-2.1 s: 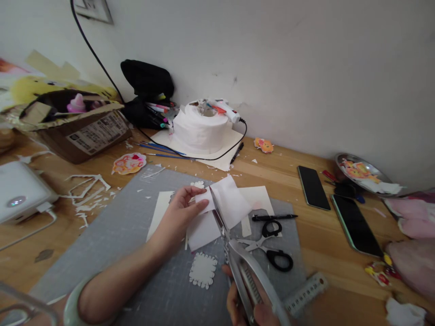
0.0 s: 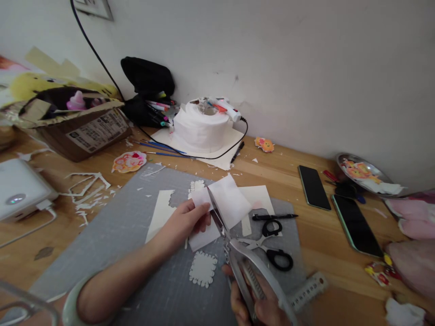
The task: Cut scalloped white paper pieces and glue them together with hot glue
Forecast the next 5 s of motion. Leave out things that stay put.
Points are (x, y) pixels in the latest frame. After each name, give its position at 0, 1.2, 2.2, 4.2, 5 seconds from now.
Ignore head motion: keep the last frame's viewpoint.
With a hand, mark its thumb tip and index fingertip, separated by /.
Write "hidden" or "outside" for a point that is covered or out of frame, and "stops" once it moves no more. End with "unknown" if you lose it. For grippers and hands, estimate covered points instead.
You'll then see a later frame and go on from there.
left hand: (214, 204)/(208, 221) (213, 204)/(209, 221) (211, 203)/(207, 222) (213, 202)/(209, 217) (208, 199)/(204, 212)
right hand: (260, 311)/(223, 271) (257, 305)/(225, 275) (254, 322)/(223, 275) (253, 290)/(219, 275) (268, 299)/(223, 275)

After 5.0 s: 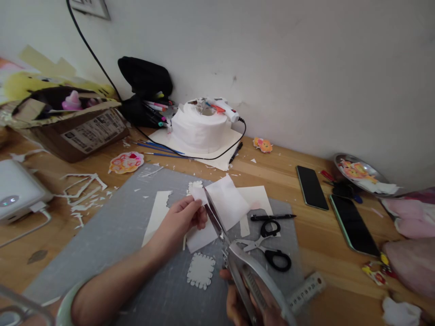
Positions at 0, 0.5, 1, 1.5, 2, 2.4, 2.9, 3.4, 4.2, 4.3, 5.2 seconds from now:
left hand: (206, 200)/(202, 213) (211, 204)/(205, 221) (209, 205)/(205, 219) (211, 203)/(205, 219) (210, 205)/(203, 223) (209, 203)/(199, 222) (209, 203)/(200, 222) (210, 203)/(199, 222) (203, 192)/(197, 217) (203, 193)/(199, 217) (212, 205)/(202, 200)
right hand: (266, 301)/(221, 277) (245, 284)/(207, 282) (248, 285)/(215, 278) (260, 299)/(223, 282) (253, 311)/(219, 277) (254, 296)/(219, 279) (245, 323)/(216, 280) (247, 287)/(209, 280) outside/(217, 284) outside/(215, 283) (255, 293)/(220, 277)

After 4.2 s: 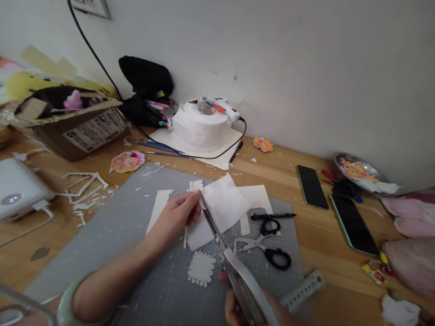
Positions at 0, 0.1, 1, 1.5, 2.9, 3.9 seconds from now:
large silver scissors: (228, 255) (228, 255) (235, 248) (236, 247) (232, 250) (234, 249)
small white paper piece: (201, 195) (201, 194) (205, 197) (207, 197) (192, 186) (201, 197)
left hand: (204, 191)/(198, 216) (204, 191)/(200, 216) (212, 204)/(203, 199) (212, 204)/(196, 188) (199, 191)/(193, 184) (210, 203)/(207, 191)
right hand: outside/(217, 281) outside/(216, 281) (255, 290)/(221, 275) (251, 288)/(221, 274) (250, 293)/(215, 279) (252, 312)/(221, 277)

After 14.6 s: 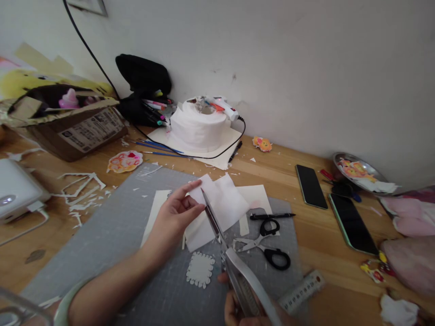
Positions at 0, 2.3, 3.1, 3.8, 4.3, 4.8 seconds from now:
small white paper piece: (203, 191) (201, 200) (191, 188) (190, 188) (192, 192) (199, 201)
left hand: (208, 203)/(201, 181) (209, 210)/(199, 200) (200, 195)/(194, 188) (195, 192)/(191, 185) (202, 196)/(197, 191) (210, 205)/(204, 199)
right hand: outside/(213, 284) (260, 305)/(219, 279) (276, 318)/(222, 289) (264, 291)/(224, 281) (254, 312)/(217, 289) (254, 310)/(218, 288)

